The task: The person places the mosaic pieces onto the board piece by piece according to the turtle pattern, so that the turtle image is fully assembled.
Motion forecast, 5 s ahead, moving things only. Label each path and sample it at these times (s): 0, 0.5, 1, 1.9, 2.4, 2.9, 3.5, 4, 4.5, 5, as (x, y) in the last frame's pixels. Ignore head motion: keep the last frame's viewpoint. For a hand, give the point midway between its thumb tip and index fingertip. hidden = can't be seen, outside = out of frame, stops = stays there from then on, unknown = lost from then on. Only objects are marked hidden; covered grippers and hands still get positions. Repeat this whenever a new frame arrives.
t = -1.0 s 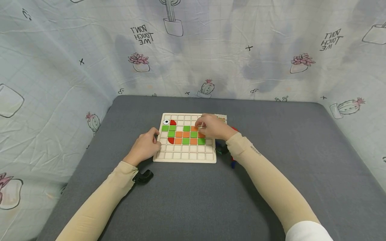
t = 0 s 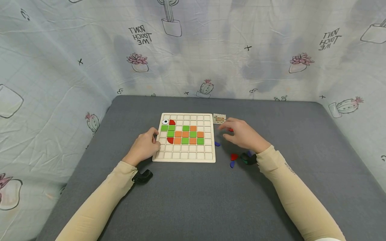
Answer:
red quarter-circle tile: (231, 130) (231, 130) (232, 129) (231, 132) (232, 134) (232, 134) (232, 134) (226, 134) (211, 131) (195, 130)
right hand: (220, 134) (229, 132) (229, 133) (230, 134) (229, 137) (229, 138) (228, 138) (222, 137) (206, 135) (191, 133)

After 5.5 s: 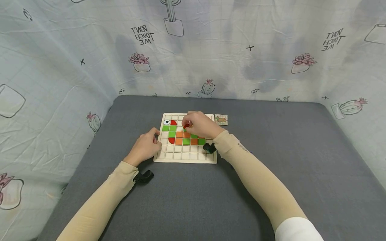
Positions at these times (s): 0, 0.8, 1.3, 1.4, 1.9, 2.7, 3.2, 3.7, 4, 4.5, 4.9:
red quarter-circle tile: (186, 127) (179, 127) stops
right hand: (182, 129) (174, 129) (176, 130) (176, 130) (179, 128) (193, 133) (203, 138) (216, 147) (222, 149) (229, 156) (230, 159)

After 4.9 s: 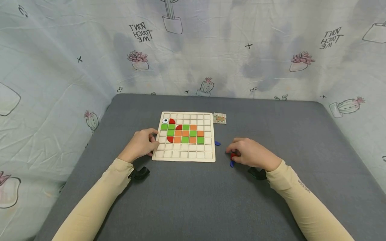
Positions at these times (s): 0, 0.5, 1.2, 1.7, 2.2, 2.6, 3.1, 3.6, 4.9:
red quarter-circle tile: (233, 155) (232, 153) (233, 152) (234, 151) (233, 150) (233, 150) (226, 143) (208, 126) (200, 127)
right hand: (229, 158) (228, 156) (230, 157) (229, 157) (231, 155) (231, 155) (223, 147) (205, 130) (197, 128)

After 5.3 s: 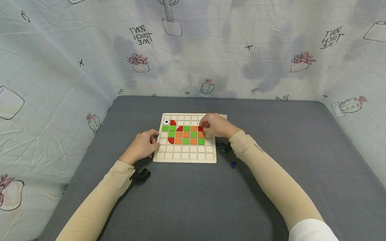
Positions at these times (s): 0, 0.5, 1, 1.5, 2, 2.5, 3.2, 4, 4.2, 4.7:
blue semicircle tile: (233, 165) (233, 165) (233, 165) (233, 165) (233, 163) (232, 163) (222, 148) (210, 132) stops
right hand: (200, 129) (207, 134) (220, 145) (229, 162) (230, 167) (229, 168) (218, 152) (207, 134) stops

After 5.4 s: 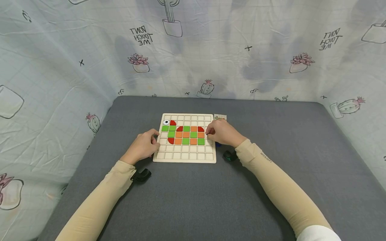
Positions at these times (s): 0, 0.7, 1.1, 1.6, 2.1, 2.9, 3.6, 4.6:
blue semicircle tile: (218, 144) (218, 144) (218, 144) (217, 145) (218, 145) (223, 144) (222, 145) (209, 143)
right hand: (206, 136) (212, 135) (214, 145) (214, 147) (215, 149) (219, 147) (219, 149) (207, 146)

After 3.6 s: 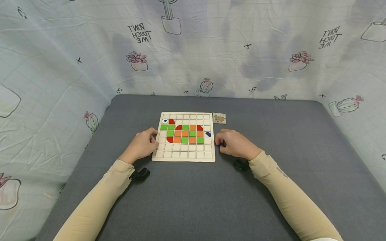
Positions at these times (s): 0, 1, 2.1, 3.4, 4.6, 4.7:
blue semicircle tile: (221, 143) (208, 142) (176, 146) stops
right hand: (218, 147) (206, 145) (172, 148) (179, 147) (248, 148) (249, 151)

